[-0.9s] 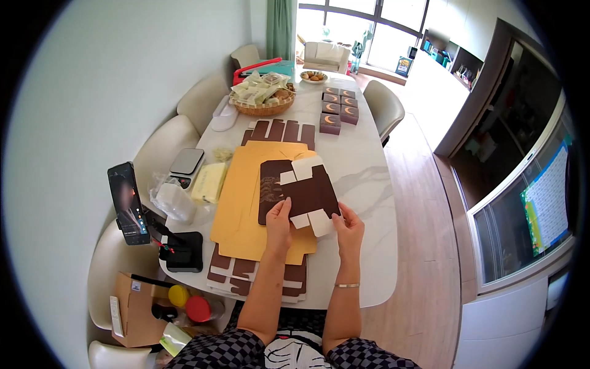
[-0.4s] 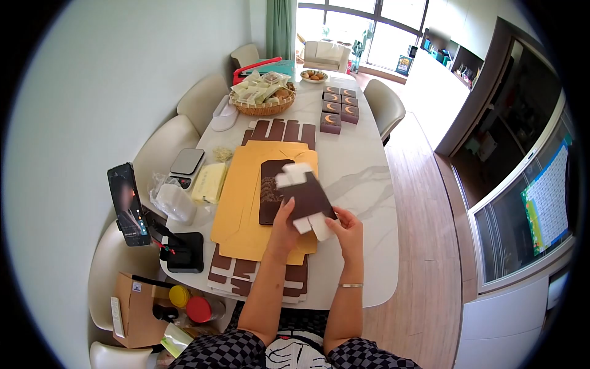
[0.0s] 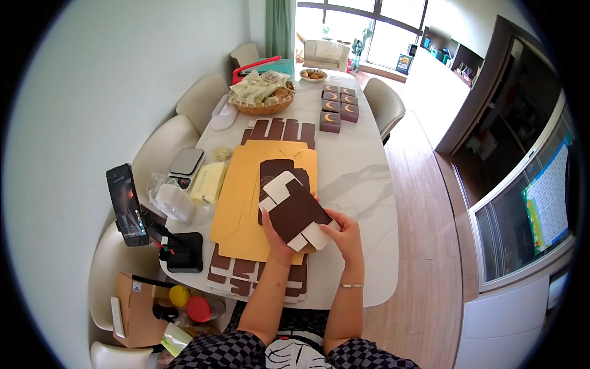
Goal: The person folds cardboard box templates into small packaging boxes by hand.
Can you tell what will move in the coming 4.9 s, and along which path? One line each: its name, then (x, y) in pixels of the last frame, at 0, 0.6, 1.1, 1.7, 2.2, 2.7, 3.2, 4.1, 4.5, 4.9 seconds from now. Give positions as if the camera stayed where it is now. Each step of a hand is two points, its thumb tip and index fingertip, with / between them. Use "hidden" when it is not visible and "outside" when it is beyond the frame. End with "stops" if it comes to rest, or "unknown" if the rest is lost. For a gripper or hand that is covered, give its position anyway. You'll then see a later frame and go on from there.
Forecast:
brown and white cardboard box template: (297, 213) (304, 214) (315, 217) (314, 217) (327, 219) (329, 222) (333, 216) (342, 206) (341, 196) (336, 192)
left hand: (260, 207)/(301, 188) (278, 205)/(312, 199) (303, 207)/(323, 207) (315, 214)/(314, 207) (320, 217)/(321, 213) (323, 218)/(324, 213) (323, 214)/(319, 204) (336, 230)/(322, 208) (331, 219)/(323, 199) (321, 209)/(309, 190)
right hand: (321, 226)/(324, 211) (320, 227)/(325, 210) (334, 222)/(332, 209) (340, 225)/(337, 211) (345, 219)/(342, 217) (345, 219)/(341, 217) (347, 216)/(345, 213) (357, 216)/(360, 201) (359, 212)/(367, 197) (341, 211)/(360, 192)

